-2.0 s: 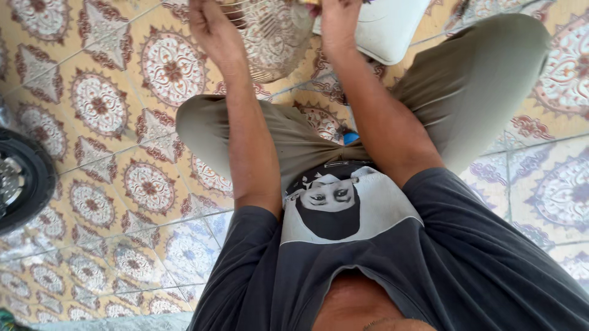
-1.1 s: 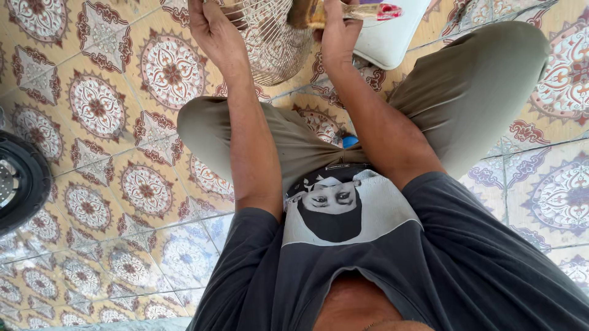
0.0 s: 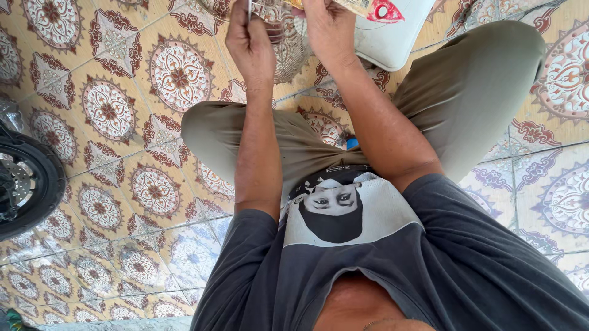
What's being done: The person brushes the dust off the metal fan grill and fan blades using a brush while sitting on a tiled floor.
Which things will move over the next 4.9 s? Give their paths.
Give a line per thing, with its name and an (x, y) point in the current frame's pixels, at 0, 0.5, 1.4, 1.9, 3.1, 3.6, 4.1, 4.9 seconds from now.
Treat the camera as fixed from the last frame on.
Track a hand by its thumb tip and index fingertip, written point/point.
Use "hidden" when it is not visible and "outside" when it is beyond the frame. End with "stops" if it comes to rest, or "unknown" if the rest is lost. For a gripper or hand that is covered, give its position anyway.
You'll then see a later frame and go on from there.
round wire fan grill: (281, 32) (283, 32) (277, 34) (288, 44) (287, 44) (291, 48) (285, 41) (285, 35)
paintbrush with red-tipped wooden handle: (350, 5) (337, 5) (314, 7) hidden (331, 6) (322, 8) (312, 10) (379, 5)
left hand: (249, 20)/outside (247, 17)/(255, 2) outside/(256, 12) outside/(246, 12) (210, 3)/(229, 6) (208, 2)/outside (210, 1)/(231, 12) (247, 3)/(261, 14)

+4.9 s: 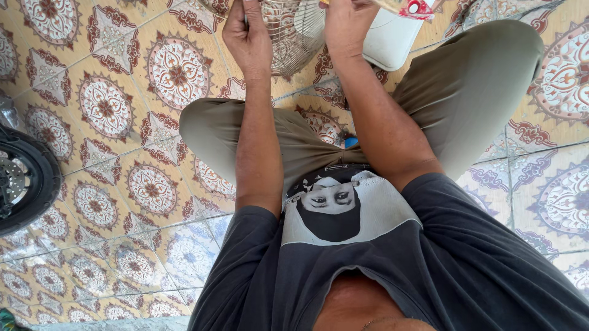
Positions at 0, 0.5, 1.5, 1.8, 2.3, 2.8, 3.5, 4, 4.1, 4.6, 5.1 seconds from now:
round wire fan grill: (287, 32) (286, 33) (281, 42) (276, 43) (277, 38) (279, 39) (274, 32) (281, 35) (276, 36) (279, 28) (286, 34)
paintbrush with red-tipped wooden handle: (382, 4) (367, 3) (332, 7) (344, 11) (351, 6) (344, 3) (312, 6) (364, 9) (360, 7) (360, 2) (356, 7)
left hand: (250, 0)/(264, 11) outside/(248, 21) outside/(244, 11) outside/(215, 10) outside/(217, 10) outside/(221, 9) (214, 0)/(230, 24) (249, 3)/(257, 25) (230, 2)/(242, 28) outside/(251, 15) (225, 2)/(240, 35)
right hand: outside/(328, 0) outside (293, 1)/(295, 14) outside/(319, 6) outside outside outside/(328, 0) outside/(317, 10) outside/(329, 11) outside outside

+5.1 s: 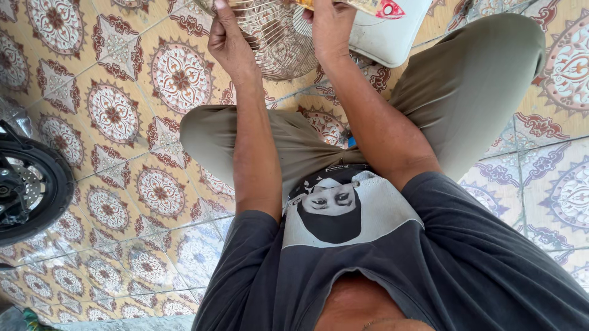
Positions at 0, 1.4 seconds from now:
left hand: (215, 7)/(232, 39) outside/(227, 15)

